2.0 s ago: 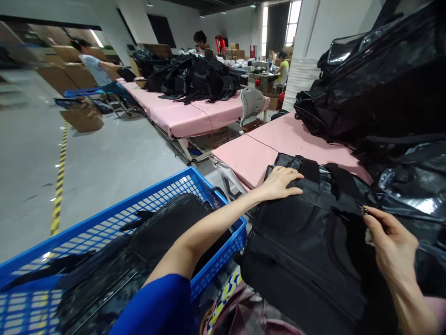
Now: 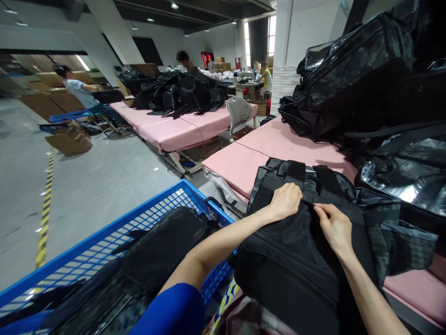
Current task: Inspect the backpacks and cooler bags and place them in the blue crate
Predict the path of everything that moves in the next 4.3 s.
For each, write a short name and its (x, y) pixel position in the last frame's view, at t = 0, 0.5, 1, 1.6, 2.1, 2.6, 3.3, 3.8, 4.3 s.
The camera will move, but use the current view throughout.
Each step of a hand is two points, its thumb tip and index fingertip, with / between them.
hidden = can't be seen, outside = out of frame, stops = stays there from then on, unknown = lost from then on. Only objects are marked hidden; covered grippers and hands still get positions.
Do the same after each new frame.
black and camouflage backpack: (307, 247) (304, 246) (306, 244) (309, 245) (308, 245) (310, 244) (312, 251) (318, 251) (320, 253)
small black thread snips: (317, 207) (357, 219) outside (413, 305) (407, 320) (425, 327) (417, 285) outside (400, 311)
left hand: (300, 193)/(299, 196) (320, 259)/(320, 226) (304, 310)/(319, 281) (327, 272)/(320, 273) (324, 281)/(334, 278) (366, 289)/(366, 283) (380, 298)/(374, 295) (381, 296)/(379, 292) (386, 290)/(378, 289)
right hand: (316, 207)/(315, 205) (364, 210)/(358, 209) outside (397, 296)/(400, 285) (392, 307)/(387, 304) (407, 316)/(412, 307) (398, 266)/(402, 263) (419, 330)/(420, 320) (410, 329)/(409, 317)

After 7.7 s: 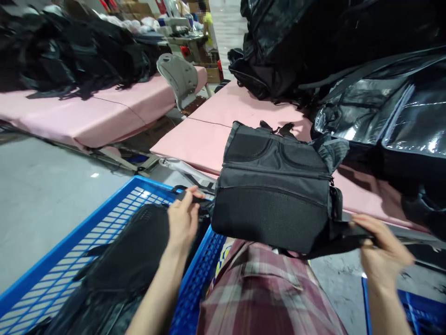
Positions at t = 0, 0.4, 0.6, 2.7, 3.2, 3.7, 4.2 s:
black and camouflage backpack: (275, 191) hidden hidden hidden (251, 185) (265, 187) (261, 187)
small black thread snips: (364, 234) hidden hidden hidden (373, 130) (349, 136) (324, 160)

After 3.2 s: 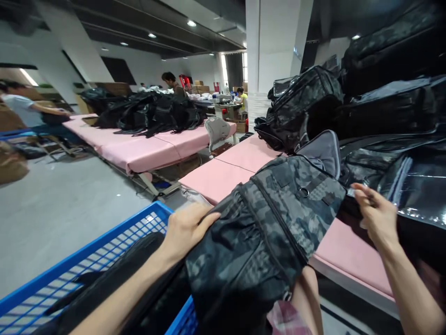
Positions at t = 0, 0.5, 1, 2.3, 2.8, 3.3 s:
black and camouflage backpack: (261, 233) (271, 239) (265, 241) (263, 240) (264, 240) (267, 242)
small black thread snips: (368, 198) (349, 200) (327, 220) (306, 215) (304, 212) (308, 217)
left hand: (216, 213)/(215, 215) (211, 254)/(208, 251) (271, 201)/(274, 197) (302, 195)/(300, 187) stops
right hand: (349, 193)/(347, 187) (337, 197)/(338, 194) (320, 221)/(320, 212) (306, 222)/(311, 212) (304, 217)/(307, 211) (309, 223)/(310, 216)

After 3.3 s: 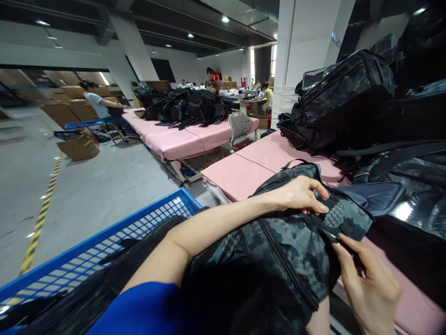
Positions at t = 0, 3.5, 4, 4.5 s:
black and camouflage backpack: (279, 251) (188, 218) hidden hidden
foil-lined camouflage cooler bag: (418, 205) (418, 205) outside outside
small black thread snips: (334, 239) (359, 301) hidden hidden
right hand: (334, 246)/(337, 239) (344, 293)/(350, 292) (381, 220)/(379, 220) (358, 258)/(356, 261)

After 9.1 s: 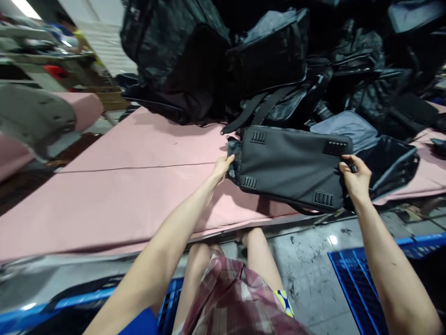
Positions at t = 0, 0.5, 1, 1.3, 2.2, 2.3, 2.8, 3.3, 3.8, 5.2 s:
foil-lined camouflage cooler bag: hidden (288, 174) (237, 239) (203, 261) (218, 272) (217, 274) (219, 275) (218, 277) (213, 278) (217, 272)
small black thread snips: hidden (346, 184) (286, 217) (215, 241) (238, 255) (237, 257) (237, 251) (216, 231) (211, 233) (210, 248)

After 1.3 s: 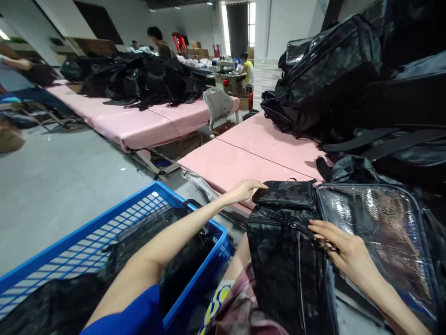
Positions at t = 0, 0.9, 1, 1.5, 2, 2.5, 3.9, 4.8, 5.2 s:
foil-lined camouflage cooler bag: (303, 251) (318, 271) (317, 271) (316, 273) (313, 274) (309, 271) (324, 271) (330, 281) (315, 308)
small black thread snips: (326, 244) (343, 272) (341, 273) (341, 268) (325, 236) (318, 234) (334, 248) (354, 193) (347, 278)
left hand: (260, 193)/(272, 190) (302, 228)/(311, 223) (310, 235)/(317, 238) (313, 232)/(311, 234) (299, 221)/(305, 223) (300, 222)/(305, 225) (302, 214)/(295, 216) (292, 272)/(293, 259) (306, 294)/(305, 255)
right hand: (324, 239)/(309, 230) (332, 261)/(322, 252) (332, 262)/(321, 252) (337, 263)/(323, 256) (330, 243)/(332, 239) (321, 237)/(324, 235) (335, 255)/(333, 246) (340, 196)/(340, 191) (329, 278)/(329, 289)

